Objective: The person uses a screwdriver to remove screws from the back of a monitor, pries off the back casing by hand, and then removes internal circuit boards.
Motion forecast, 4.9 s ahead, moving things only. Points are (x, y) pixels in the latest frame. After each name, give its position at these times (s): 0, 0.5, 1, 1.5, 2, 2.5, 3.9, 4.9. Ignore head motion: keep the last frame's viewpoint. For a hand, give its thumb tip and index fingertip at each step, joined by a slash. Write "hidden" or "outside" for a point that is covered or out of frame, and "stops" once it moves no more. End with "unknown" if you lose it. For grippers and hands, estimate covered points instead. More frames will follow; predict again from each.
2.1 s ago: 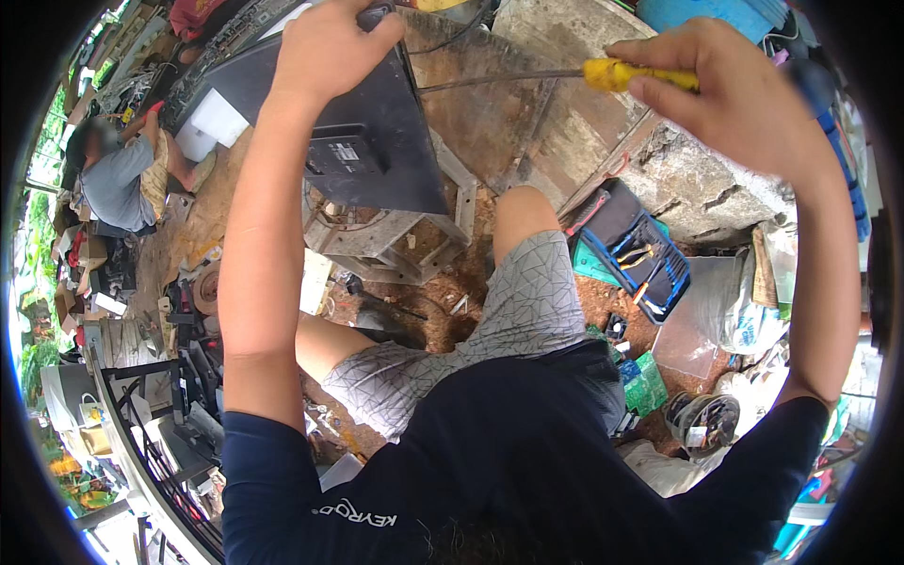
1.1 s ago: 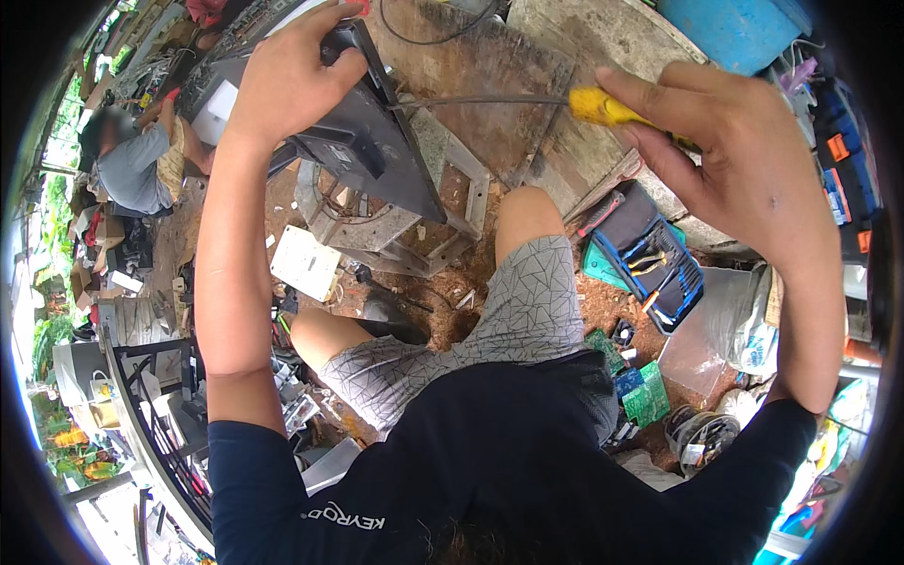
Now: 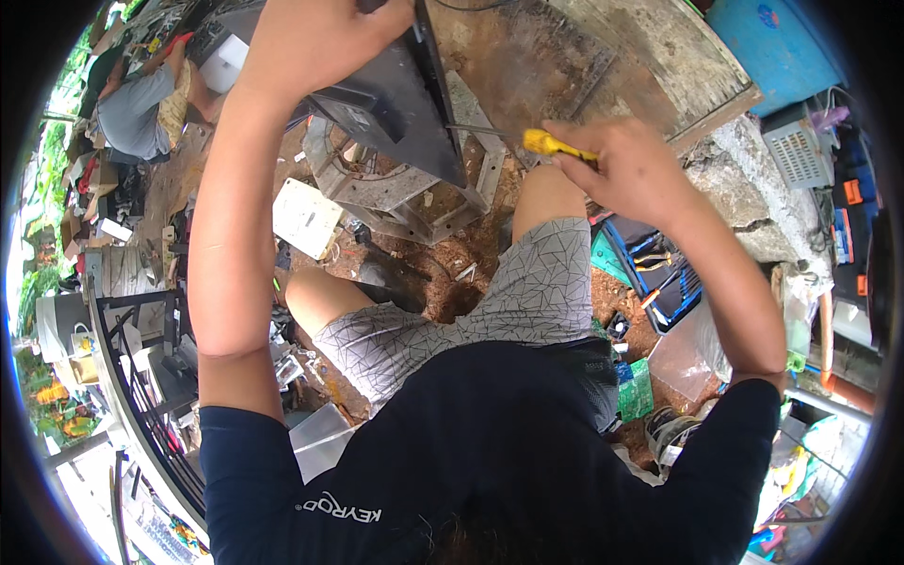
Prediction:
yellow-handled screwdriver: (531, 138) (539, 185) (508, 189) (529, 204) (424, 231) (452, 235) outside (597, 92)
black monitor back casing: (388, 106) (384, 108) (385, 116) (387, 110) (370, 105) (369, 111) (260, 149) (214, 180)
silver-backed monitor display panel: (439, 88) (434, 91) (433, 105) (434, 109) (434, 103) (434, 103) (437, 59) (470, 101)
green circuit board on black bracket: hidden hidden hidden hidden hidden hidden (402, 54) (453, 80)
left hand: outside outside outside outside outside (335, 30)/outside (159, 129)/(158, 110) (123, 313)/(129, 290)
right hand: (569, 166)/(558, 133) (567, 216)/(562, 180) (527, 217)/(530, 184) (554, 234)/(549, 202) (431, 257)/(446, 232) (464, 260)/(471, 232) (511, 15)/(534, 16) (557, 87)/(558, 83)

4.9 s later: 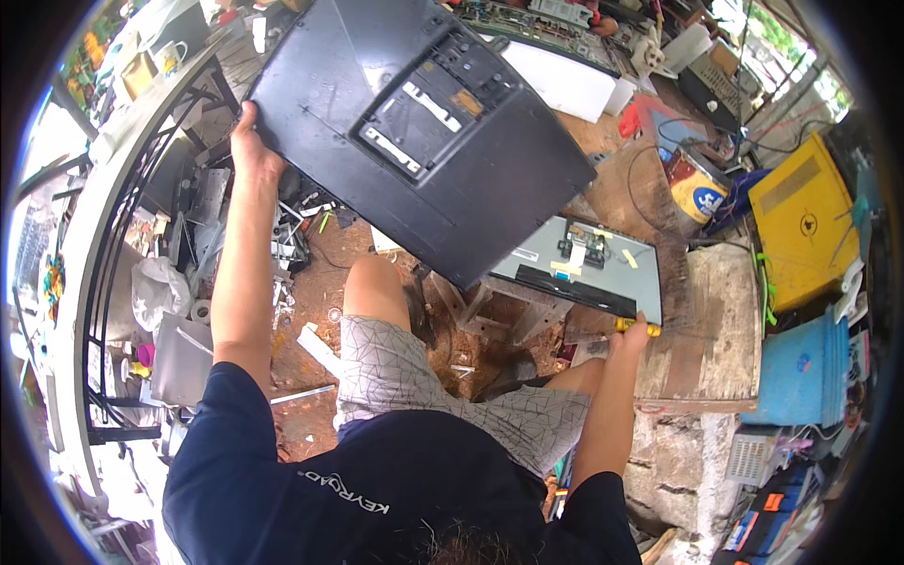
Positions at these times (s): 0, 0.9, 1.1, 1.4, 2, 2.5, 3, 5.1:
yellow-handled screwdriver: (657, 331) (647, 333) (633, 323) (612, 318) (595, 316) (579, 318) (575, 319) (598, 320)
black monitor back casing: (417, 130) (392, 154) (389, 161) (401, 170) (343, 252) (334, 248) (275, 158) (306, 181)
silver-backed monitor display panel: (579, 266) (577, 266) (577, 266) (577, 266) (577, 266) (577, 266) (577, 266) (512, 270)
green circuit board on black bracket: (586, 244) (551, 236) stops
left hand: (242, 102)/(266, 96) (226, 178)/(245, 165) (232, 185)/(248, 173) (247, 205)/(261, 196) (261, 309)/(267, 296) (261, 281)/(268, 275) (222, 133)/(208, 145) (436, 258)/(419, 265)
right hand: (638, 308)/(639, 305) (622, 329)/(631, 323) (605, 325)/(615, 316) (585, 325)/(592, 315) (569, 328)/(575, 317) (553, 331)/(560, 322) (550, 334)/(557, 324) (584, 326)/(597, 327)

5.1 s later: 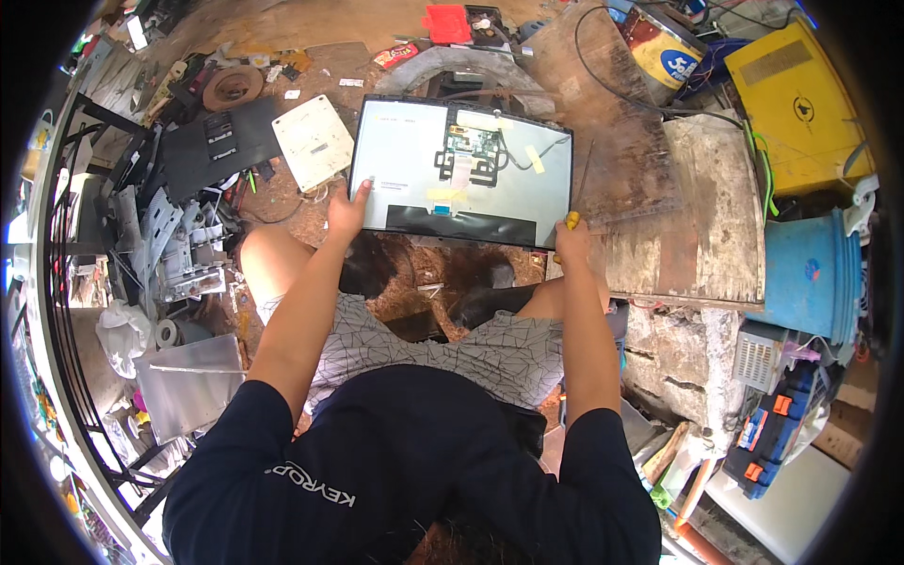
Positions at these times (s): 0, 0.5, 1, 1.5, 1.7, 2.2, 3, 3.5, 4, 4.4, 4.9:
yellow-handled screwdriver: (575, 210) (617, 206) (594, 199) (583, 196) (588, 198) (581, 197) (583, 200) (584, 201) (582, 199) (588, 195) (552, 181)
left hand: (368, 181)/(354, 192) (357, 178)/(353, 186) (346, 159)/(351, 169) (351, 158)/(353, 170) (360, 159)/(357, 173) (366, 160)/(362, 173) (367, 160)/(362, 172) (367, 161)/(358, 172) (373, 159)/(356, 168) stops
right hand: (559, 220)/(575, 218) (588, 205)/(596, 202) (570, 198)/(580, 202) (563, 204)/(573, 207) (569, 209)/(577, 210) (567, 209)/(575, 206) (568, 209)/(576, 207) (567, 209)/(577, 211) (564, 208)/(576, 211) (569, 202)/(582, 205) (544, 193)/(563, 177)

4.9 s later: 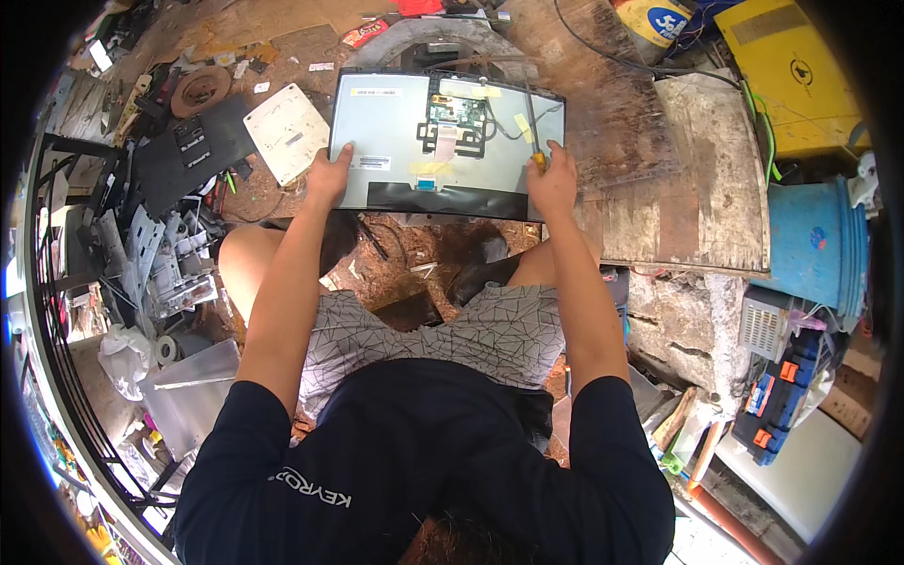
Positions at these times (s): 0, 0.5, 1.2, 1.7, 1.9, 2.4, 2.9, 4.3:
left hand: (350, 144)/(330, 154) (352, 146)/(329, 153) (354, 148)/(328, 155) (414, 118)/(385, 78) (458, 125)/(454, 88) (462, 131)/(454, 107) stops
right hand: (531, 162)/(549, 143) (480, 141)/(490, 132) (481, 134)/(486, 134) (479, 136)/(484, 137) (476, 136)/(482, 139) (478, 138)/(483, 139) (485, 136)/(488, 132) (489, 136)/(486, 132)

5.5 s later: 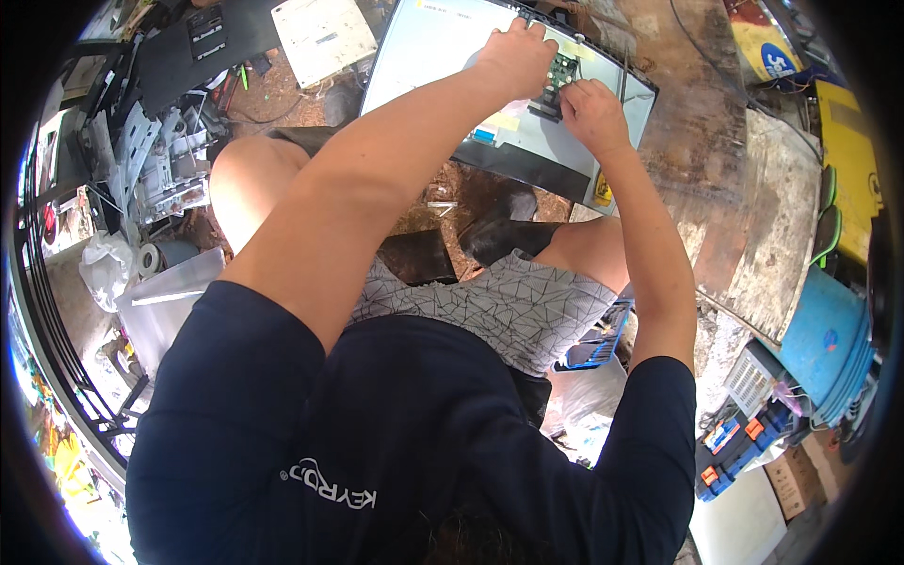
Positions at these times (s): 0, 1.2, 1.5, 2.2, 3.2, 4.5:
green circuit board on black bracket: (558, 73) (558, 73) (558, 73) (558, 73) (558, 73) (540, 62)
left hand: (541, 80)/(545, 50) (541, 81)/(544, 48) (540, 80)/(543, 48) (539, 79)/(542, 46) (536, 79)/(541, 46) (464, 114)/(457, 83)
right hand: (564, 99)/(568, 99) (560, 87)/(575, 79) (556, 87)/(569, 78) (578, 87)/(585, 76) (573, 87)/(573, 84) (547, 92)/(569, 57)

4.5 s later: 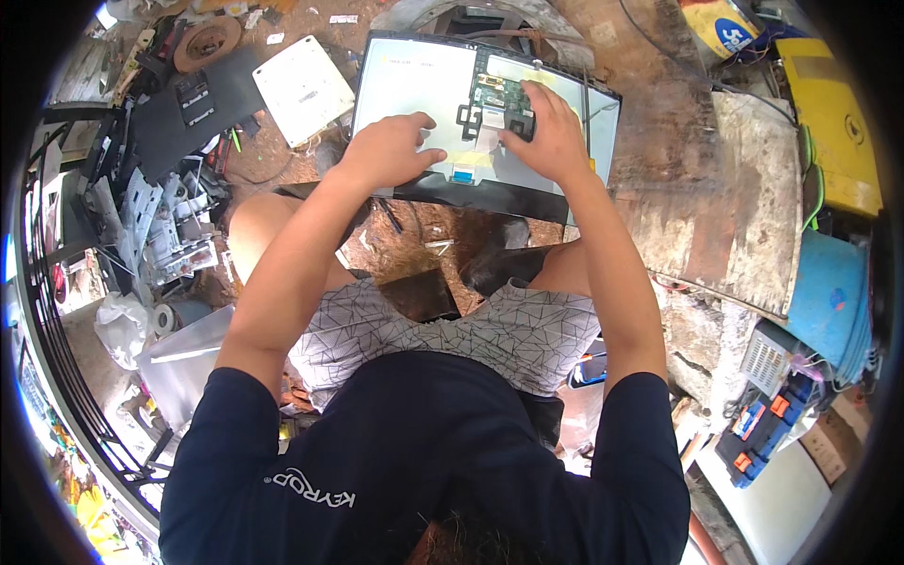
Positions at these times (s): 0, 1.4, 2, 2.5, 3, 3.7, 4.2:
left hand: (442, 158)/(432, 128) (485, 107)/(483, 104) (484, 104)/(480, 104) (466, 87)/(468, 69) (471, 93)/(484, 68) (482, 131)/(463, 104) (483, 134)/(464, 109)

